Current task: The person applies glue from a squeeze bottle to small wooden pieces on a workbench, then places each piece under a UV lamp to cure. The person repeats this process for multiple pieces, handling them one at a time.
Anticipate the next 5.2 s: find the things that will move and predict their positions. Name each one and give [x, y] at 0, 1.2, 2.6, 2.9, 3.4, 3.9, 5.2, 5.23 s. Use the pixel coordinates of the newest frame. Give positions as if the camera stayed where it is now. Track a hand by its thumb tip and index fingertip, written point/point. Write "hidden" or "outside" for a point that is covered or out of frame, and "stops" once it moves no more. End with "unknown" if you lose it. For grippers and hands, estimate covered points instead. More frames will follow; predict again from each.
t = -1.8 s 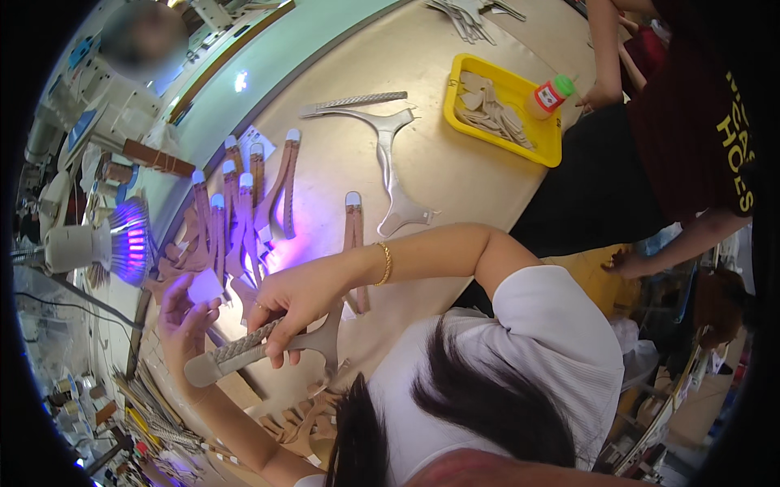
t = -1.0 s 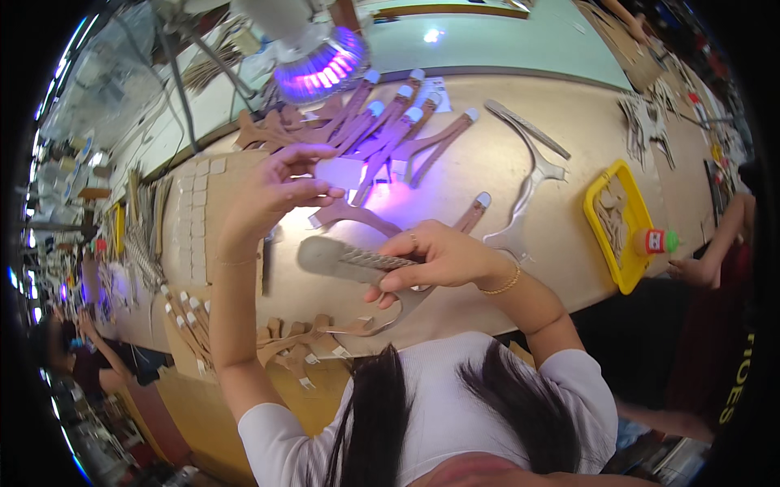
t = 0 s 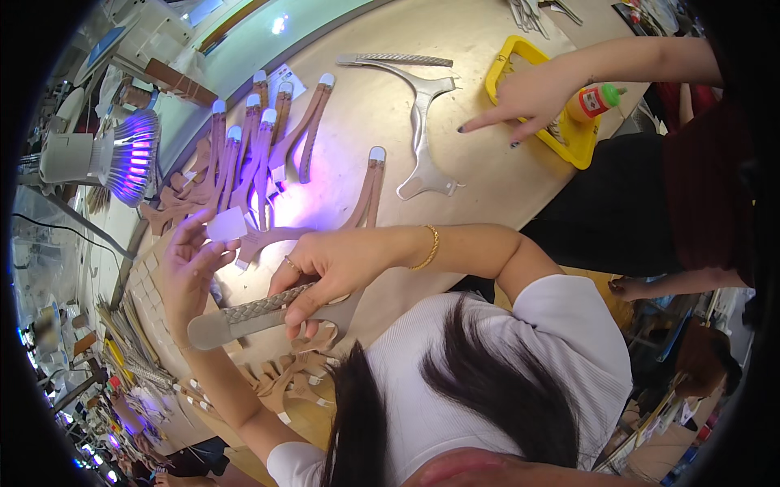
silver braided sandal strap: [331, 313] [334, 307] [310, 224] [306, 221] [311, 214] [296, 202] [287, 205] [287, 205]
small beige patch: [227, 225] [235, 222] [227, 218] [224, 219] [226, 217] [195, 182] [190, 196] [190, 196]
left hand: [218, 243]/[212, 211] [228, 241]/[219, 209] [219, 235]/[213, 203] [217, 236]/[210, 204] [219, 236]/[212, 204] [190, 198]/[186, 167] [181, 204]/[183, 179] [181, 204]/[182, 178]
right hand: [292, 323]/[283, 323] [294, 318]/[283, 315] [274, 201]/[264, 198] [267, 196]/[253, 193] [272, 187]/[263, 181] [253, 179]/[256, 181] [243, 192]/[244, 193] [243, 192]/[244, 193]

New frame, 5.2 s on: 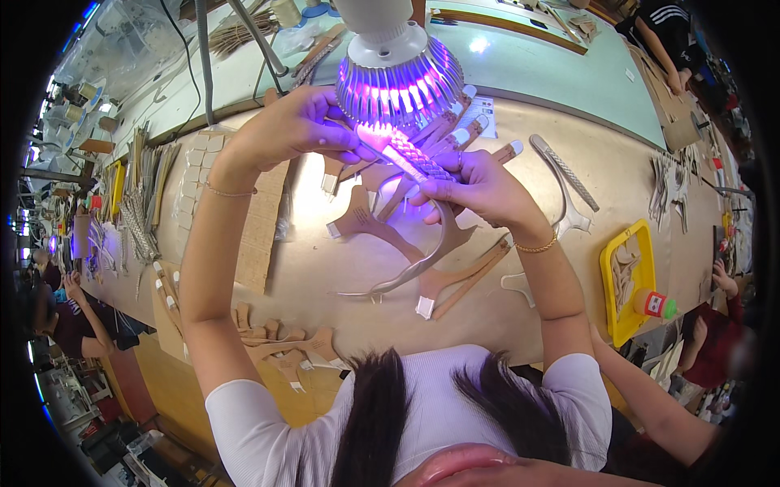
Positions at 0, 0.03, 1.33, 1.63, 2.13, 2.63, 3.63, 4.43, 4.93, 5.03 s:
small beige patch: [369, 139] [369, 139] [368, 133] [369, 135] [361, 140] [363, 139] [345, 125] [368, 139] stops
left hand: [359, 139]/[372, 116] [359, 138]/[372, 115] [382, 130]/[385, 118] [362, 114]/[373, 107] [344, 110]/[351, 123] [346, 107]/[359, 121] [327, 90]/[335, 110] [353, 110]/[361, 116] stops
right hand: [424, 186]/[413, 181] [424, 186]/[412, 180] [425, 180]/[411, 175] [425, 182]/[409, 167] [420, 185]/[404, 180] [422, 190]/[411, 190] [430, 197]/[413, 190] [437, 200]/[425, 201] stops

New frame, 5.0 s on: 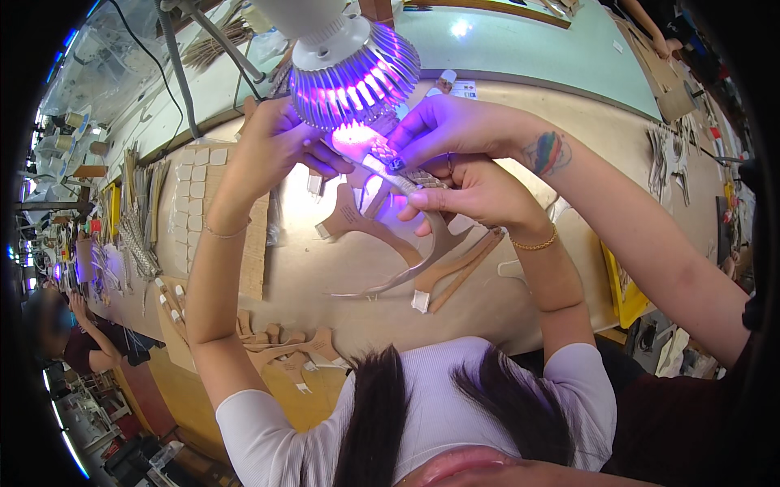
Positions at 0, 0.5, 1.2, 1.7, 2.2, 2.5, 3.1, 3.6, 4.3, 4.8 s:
silver braided sandal strap: [441, 235] [440, 234] [441, 232] [442, 232] [444, 235] [444, 238] [443, 244] [451, 252] [604, 303] [572, 194]
small beige patch: [345, 145] [343, 147] [343, 146] [347, 145] [348, 144] [346, 147] [348, 152] [362, 154] hidden hidden
left hand: [322, 122]/[336, 121] [321, 118]/[332, 118] [311, 113]/[331, 121] [360, 137]/[357, 135] [369, 142]/[368, 148] [367, 148]/[369, 147] [370, 156]/[368, 156] [377, 175]/[382, 168] [349, 298]/[355, 267] [258, 320]/[251, 286]
right hand: [412, 195]/[401, 198] [412, 195]/[401, 195] [412, 194]/[401, 194] [411, 197]/[402, 196] [414, 198]/[403, 197] [414, 203]/[403, 203] [411, 213]/[403, 203] [426, 224]/[414, 221] [623, 300]/[592, 266] [570, 152]/[565, 144]

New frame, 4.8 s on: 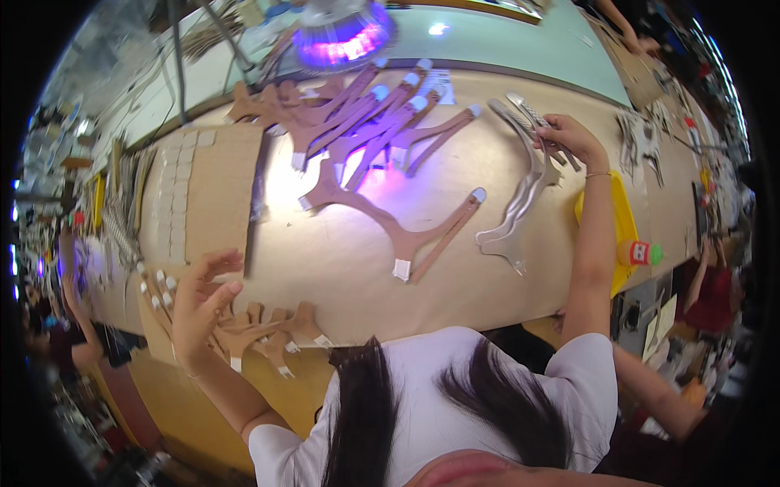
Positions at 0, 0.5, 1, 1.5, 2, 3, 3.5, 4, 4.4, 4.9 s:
silver braided sandal strap: hidden [237, 344] [237, 344] [245, 370] [368, 281] [396, 231] [401, 209] [416, 195] stops
small beige patch: hidden hidden hidden hidden hidden [197, 154] [248, 121] hidden hidden hidden
left hand: [240, 284]/[234, 252] [199, 324]/[191, 319] [214, 309]/[206, 320] [189, 324]/[183, 336] [251, 235]/[275, 243] [205, 140]/[202, 140] [230, 119]/[238, 113] [333, 85]/[339, 71] [330, 91]/[330, 65] [325, 94]/[327, 67]
right hand: [540, 132]/[535, 126] [520, 109]/[514, 89] [438, 163]/[418, 136] [286, 338]/[252, 292] [311, 247]/[296, 227] [361, 175]/[351, 171] [368, 153]/[360, 150] [393, 138]/[377, 136] [390, 138]/[373, 136] [387, 137]/[369, 133]

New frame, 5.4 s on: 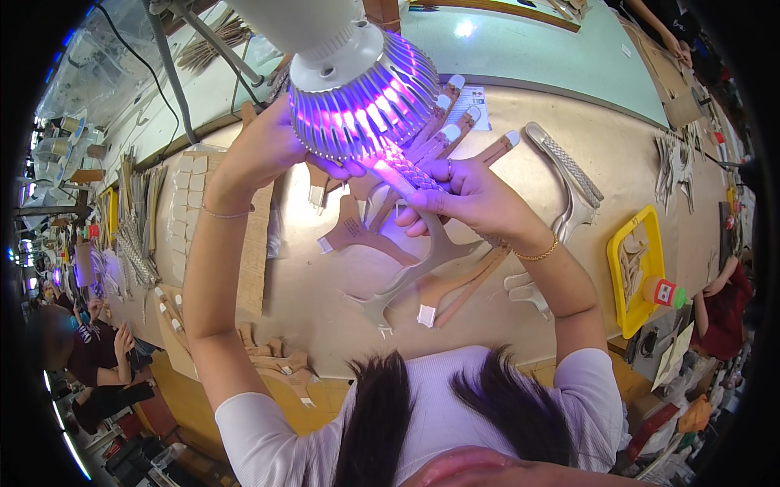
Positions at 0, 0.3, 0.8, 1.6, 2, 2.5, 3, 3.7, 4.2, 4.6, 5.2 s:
silver braided sandal strap: [441, 247] [441, 247] [440, 249] [438, 253] [437, 255] [436, 259] [436, 260] [433, 259] [431, 259] [431, 259] [435, 265]
left hand: [340, 125]/[346, 98] [335, 121]/[343, 100] [331, 114]/[346, 113] [340, 137]/[357, 129] [327, 136]/[347, 129] [337, 175]/[347, 174] [338, 167]/[342, 179] [333, 169]/[338, 159] [344, 154]/[353, 145] [349, 154]/[351, 144] [344, 145]/[354, 146]
right hand: [415, 198]/[396, 183] [413, 194]/[396, 188] [411, 196]/[393, 188] [408, 200]/[392, 197] [404, 206]/[386, 201] [407, 205]/[388, 200] [405, 206]/[390, 202] [402, 206]/[383, 200] [397, 206]/[376, 197] [398, 203]/[379, 200] [401, 210]/[384, 204]

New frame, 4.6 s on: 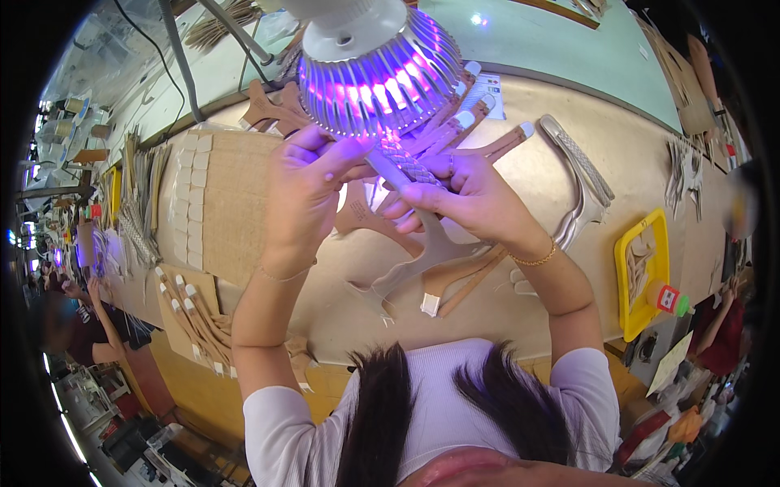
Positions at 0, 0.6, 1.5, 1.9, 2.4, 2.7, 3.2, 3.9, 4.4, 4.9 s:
silver braided sandal strap: [439, 247] [443, 254] [625, 289] [566, 240] stops
silver braided sandal strap: hidden hidden hidden [245, 346] [245, 346] [236, 369] [253, 359] [380, 318] [410, 293] [414, 293]
small beige patch: hidden hidden hidden hidden hidden hidden [185, 275] [185, 275] [197, 260] [167, 269]
left hand: [359, 135]/[362, 125] [355, 125]/[365, 126] [236, 291]/[227, 265] [223, 330]/[206, 321] [211, 319]/[206, 326] [202, 343]/[201, 348] [189, 338]/[214, 337] [194, 280]/[186, 275] [199, 245]/[196, 245] [166, 246]/[167, 245]
right hand: [408, 188]/[389, 184] [412, 195]/[394, 188] [639, 204]/[630, 207] [599, 127]/[603, 105] [479, 205]/[464, 174] [359, 312]/[333, 293] [205, 351]/[210, 315] [312, 329]/[301, 308] [358, 295]/[349, 281] [361, 283]/[356, 275]

